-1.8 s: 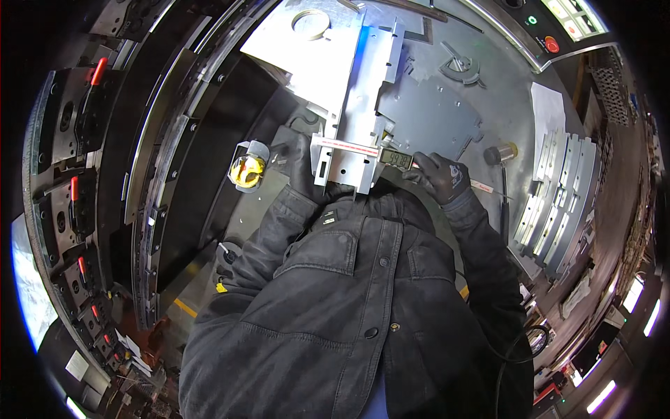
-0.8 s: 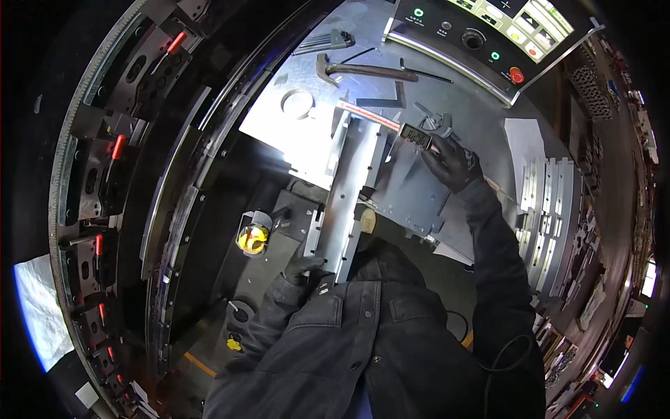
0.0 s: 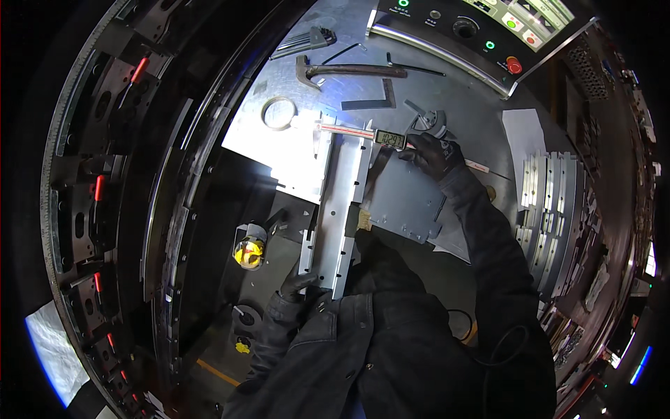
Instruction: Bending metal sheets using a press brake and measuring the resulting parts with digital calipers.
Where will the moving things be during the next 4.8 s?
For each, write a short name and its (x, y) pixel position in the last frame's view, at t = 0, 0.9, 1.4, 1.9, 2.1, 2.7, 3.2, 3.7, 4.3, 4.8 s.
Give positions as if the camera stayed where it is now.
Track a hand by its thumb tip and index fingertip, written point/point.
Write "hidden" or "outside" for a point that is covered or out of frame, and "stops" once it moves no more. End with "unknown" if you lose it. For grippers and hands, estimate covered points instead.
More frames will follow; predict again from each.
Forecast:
bent metal channel with holes: hidden hidden hidden hidden hidden (339, 209) (338, 209) (334, 208) (328, 210) (307, 180)
digital calipers: (390, 139) (387, 140) (390, 134) (390, 134) (387, 134) (386, 162) (385, 167) (382, 168) (391, 140) (426, 97)
right hand: (407, 148)/(409, 134) (405, 151)/(406, 133) (407, 143)/(407, 128) (408, 147)/(408, 131) (406, 146)/(407, 130) (404, 170)/(406, 156) (413, 179)/(404, 160) (406, 180)/(401, 161) (406, 150)/(410, 135) (412, 119)/(424, 83)

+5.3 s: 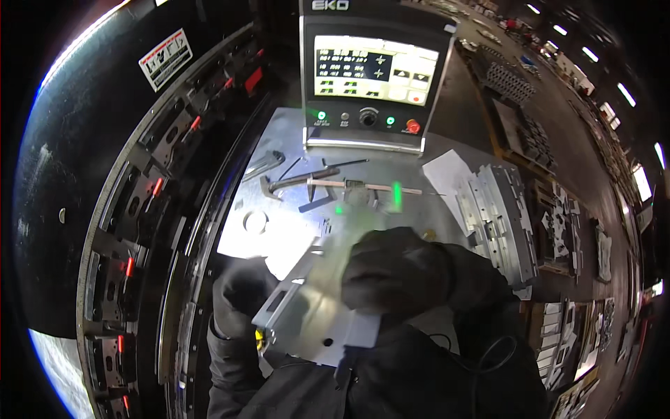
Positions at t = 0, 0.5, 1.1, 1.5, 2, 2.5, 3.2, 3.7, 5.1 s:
bent metal channel with holes: (319, 299) (369, 368) (362, 370) (363, 365) (313, 290) (318, 386) (294, 379) (352, 205) hidden
left hand: (294, 305)/(280, 237) (345, 364)/(354, 360) (337, 386)/(342, 388) (334, 374)/(339, 372) (286, 286)/(293, 270) (363, 339)/(371, 316) (337, 334)/(334, 329) (363, 304)/(372, 282) (341, 357)/(347, 357)
right hand: (358, 312)/(344, 290) (393, 372)/(385, 358) (382, 387)/(374, 387) (383, 364)/(368, 354) (372, 342)/(366, 314) (376, 359)/(365, 346) (363, 353)/(354, 344) (410, 303)/(407, 299) (497, 321)/(501, 302)

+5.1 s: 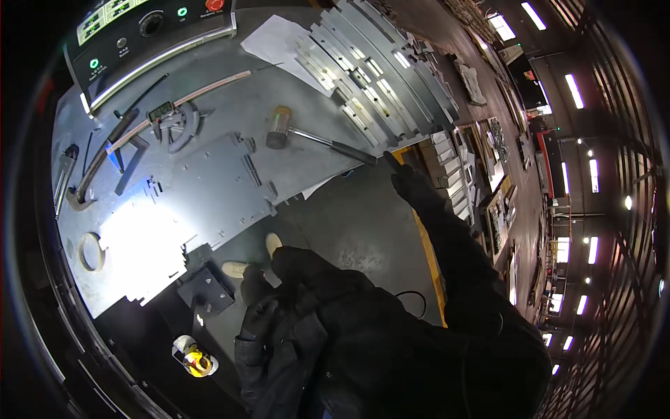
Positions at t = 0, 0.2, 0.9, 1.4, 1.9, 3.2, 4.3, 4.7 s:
left hand: (274, 302)/(278, 296) (272, 303)/(272, 306) (270, 322)/(273, 319) (271, 343)/(270, 337) (256, 329)/(251, 320) (279, 323)/(279, 322) (228, 331)/(228, 327) (233, 348)/(233, 341)
right hand: (396, 173)/(391, 153) (389, 162)/(385, 141) (349, 150)/(350, 126) (335, 140)/(349, 120) (329, 146)/(336, 124) (366, 123)/(376, 94) (214, 7)/outside outside

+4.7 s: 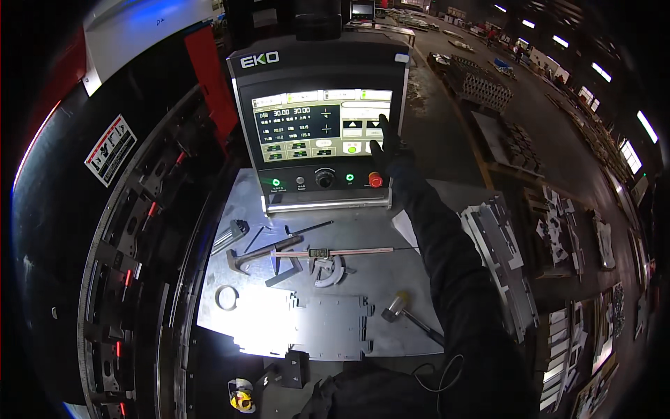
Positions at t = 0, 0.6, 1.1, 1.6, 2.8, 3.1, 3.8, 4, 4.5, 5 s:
notched metal sheet: (304, 325) (304, 325) (304, 325) (297, 322) (242, 383) (238, 386) (216, 414) (208, 407) (189, 386) (189, 387)
left hand: (275, 414)/(280, 410) outside (273, 353)/(260, 345) (275, 331)/(268, 327) (253, 407)/(234, 395) (252, 410)/(230, 400) outside outside/(230, 417) (206, 408)/(201, 402) (202, 406)/(202, 399)
right hand: (376, 136)/(384, 110) (353, 251)/(353, 236) (376, 317)/(371, 273) (378, 304)/(376, 269) (324, 310)/(319, 311) (322, 304)/(309, 300) (274, 339)/(265, 339) (256, 346)/(253, 345) (216, 326)/(212, 321) (198, 334)/(208, 337)

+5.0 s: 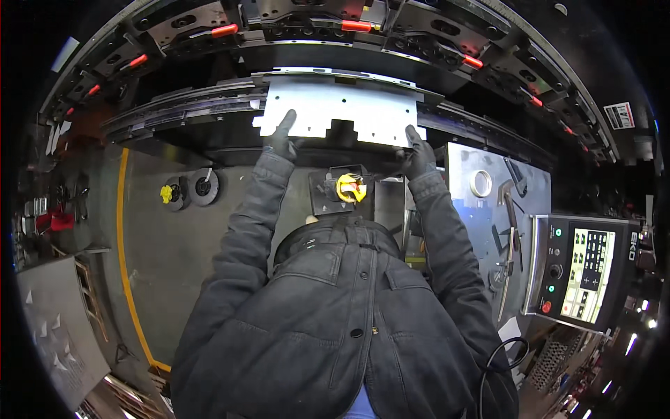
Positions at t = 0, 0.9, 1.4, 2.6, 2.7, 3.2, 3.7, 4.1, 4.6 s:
notched metal sheet: (343, 107) (352, 107) (351, 108) (356, 94) (356, 94) (337, 88) (322, 112) (364, 147) (359, 123)
left hand: (299, 115)/(301, 111) (294, 110)/(296, 106) (296, 110)/(297, 105) (279, 117)/(289, 114) (265, 135)/(280, 124) (262, 173)/(275, 167) (272, 167)/(280, 159) (331, 130)/(328, 118) (281, 139)/(268, 125)
right hand: (414, 124)/(404, 130) (419, 125)/(410, 126) (420, 128)/(410, 128) (442, 123)/(428, 119) (440, 118)/(433, 110) (404, 110)/(396, 90) (403, 144)/(390, 129) (415, 193)/(412, 159) (414, 158)/(406, 153)

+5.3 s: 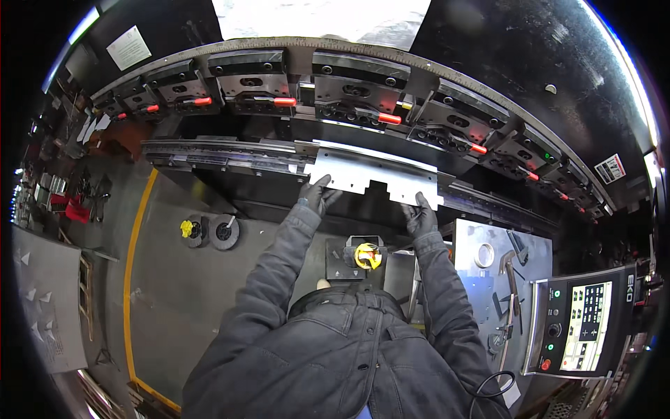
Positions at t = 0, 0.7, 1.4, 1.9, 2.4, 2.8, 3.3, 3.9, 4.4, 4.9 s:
notched metal sheet: (378, 176) (379, 179) (382, 176) (376, 176) (378, 161) (370, 161) (376, 162) (369, 227) (371, 180) (374, 177)
left hand: (327, 170)/(325, 173) (330, 165)/(319, 172) (332, 162)/(320, 168) (324, 162)/(326, 162) (304, 184)/(317, 187) (294, 217)/(305, 218) (286, 220)/(294, 218) (307, 206)/(307, 209) (314, 156)/(310, 161) (316, 154)/(308, 156)
right hand: (414, 187)/(407, 185) (413, 194)/(408, 193) (416, 195)/(411, 194) (421, 191)/(416, 190) (426, 184)/(437, 169) (429, 182)/(422, 165) (438, 182)/(435, 170) (438, 209)/(443, 197) (425, 181)/(421, 189) (424, 176)/(426, 184)

